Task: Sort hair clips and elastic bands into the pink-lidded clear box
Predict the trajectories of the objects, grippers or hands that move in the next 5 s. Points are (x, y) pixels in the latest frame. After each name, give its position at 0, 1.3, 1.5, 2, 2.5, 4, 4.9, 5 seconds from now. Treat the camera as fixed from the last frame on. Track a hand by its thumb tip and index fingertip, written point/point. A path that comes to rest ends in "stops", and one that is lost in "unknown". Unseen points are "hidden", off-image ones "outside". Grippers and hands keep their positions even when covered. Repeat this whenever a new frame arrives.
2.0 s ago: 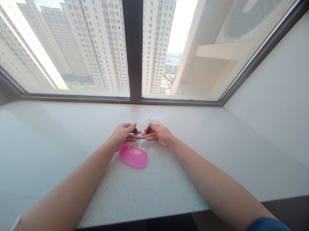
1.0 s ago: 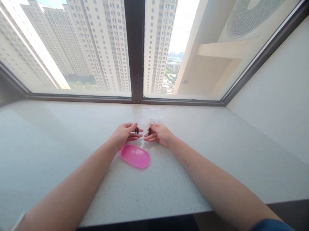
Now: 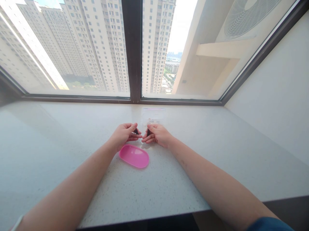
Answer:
black snap hair clip: (149, 132) (146, 129) (144, 129) stops
left hand: (139, 124)/(139, 132) (141, 126)/(138, 128) (142, 126)/(139, 129) (142, 131)/(141, 129) (142, 130)/(141, 130) (143, 131)/(142, 129) stops
right hand: (147, 125)/(147, 131) (145, 127)/(146, 130) (143, 131)/(145, 131) stops

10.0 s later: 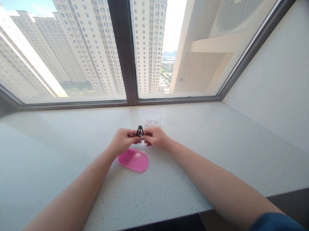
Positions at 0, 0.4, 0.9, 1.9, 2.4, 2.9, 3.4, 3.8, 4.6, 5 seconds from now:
left hand: (143, 139)/(144, 135) (143, 139)/(144, 136) (142, 140)/(145, 137) (140, 141)/(144, 138) (140, 142)/(145, 139) (138, 143)/(144, 140) (139, 143)/(145, 141) (140, 141)/(142, 133) (141, 137)/(139, 136) (140, 137)/(138, 137)
right hand: (143, 139)/(145, 140) (143, 139)/(145, 140) (143, 140)/(145, 141) (143, 141)/(146, 141) (143, 141)/(146, 142) (143, 142)/(145, 142) (143, 142)/(146, 143) (144, 138)/(147, 140) (142, 138)/(141, 136) (142, 139)/(138, 131)

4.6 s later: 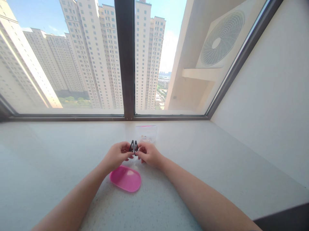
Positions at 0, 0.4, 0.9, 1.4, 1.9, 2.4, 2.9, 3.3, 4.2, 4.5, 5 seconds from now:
left hand: (136, 153)/(133, 152) (134, 153)/(132, 153) (132, 149)/(130, 147) (132, 149)/(130, 145) (133, 150)/(131, 146) (133, 150)/(131, 147) (133, 150)/(131, 147) (134, 150)/(134, 149) (129, 148)/(135, 141) stops
right hand: (136, 154)/(135, 152) (136, 156)/(133, 147) (136, 157)/(132, 147) (137, 158)/(132, 146) (137, 157)/(132, 146) (137, 156)/(133, 146) (136, 155)/(133, 145) (137, 154)/(134, 149) (141, 148)/(136, 143) stops

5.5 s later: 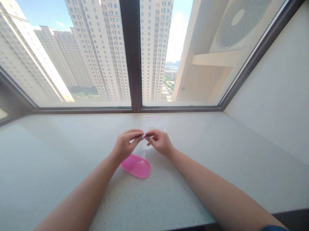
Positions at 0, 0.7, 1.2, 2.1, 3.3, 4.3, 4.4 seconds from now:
left hand: (141, 138)/(145, 136) (145, 141)/(146, 140) (145, 140)/(147, 140) (144, 143)/(144, 138) (143, 139)/(144, 144) (141, 134)/(141, 135) (141, 134)/(141, 135)
right hand: (147, 139)/(146, 136) (148, 137)/(150, 144) (147, 138)/(149, 145) (148, 136)/(148, 133) (148, 135)/(150, 133) (147, 137)/(148, 136) (147, 137)/(148, 136)

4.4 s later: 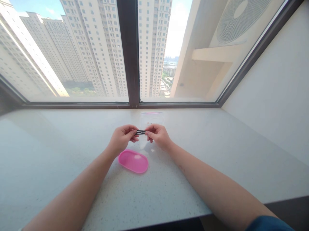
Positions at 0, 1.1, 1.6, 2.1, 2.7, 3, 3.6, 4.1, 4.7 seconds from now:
black snap hair clip: (140, 133) (139, 130) (141, 132) (139, 130) (145, 124) (149, 122) (151, 124) (152, 126) (152, 126)
black snap hair clip: (141, 132) (141, 130) (142, 131) (141, 130) (146, 124) (150, 122) (152, 124) (152, 126) (152, 126)
left hand: (139, 130)/(138, 131) (136, 128)/(135, 128) (136, 130)/(138, 129) (134, 127)/(136, 126) (136, 129)/(134, 130) (136, 128)/(133, 132) (124, 121)/(122, 123) (136, 139)/(135, 139) (131, 149)/(130, 151)
right hand: (145, 133)/(146, 132) (146, 132)/(145, 131) (145, 134)/(144, 133) (145, 134)/(144, 133) (153, 126)/(150, 126) (156, 123)/(154, 123) (156, 123)/(153, 123) (157, 124)/(155, 120) (157, 126)/(158, 115)

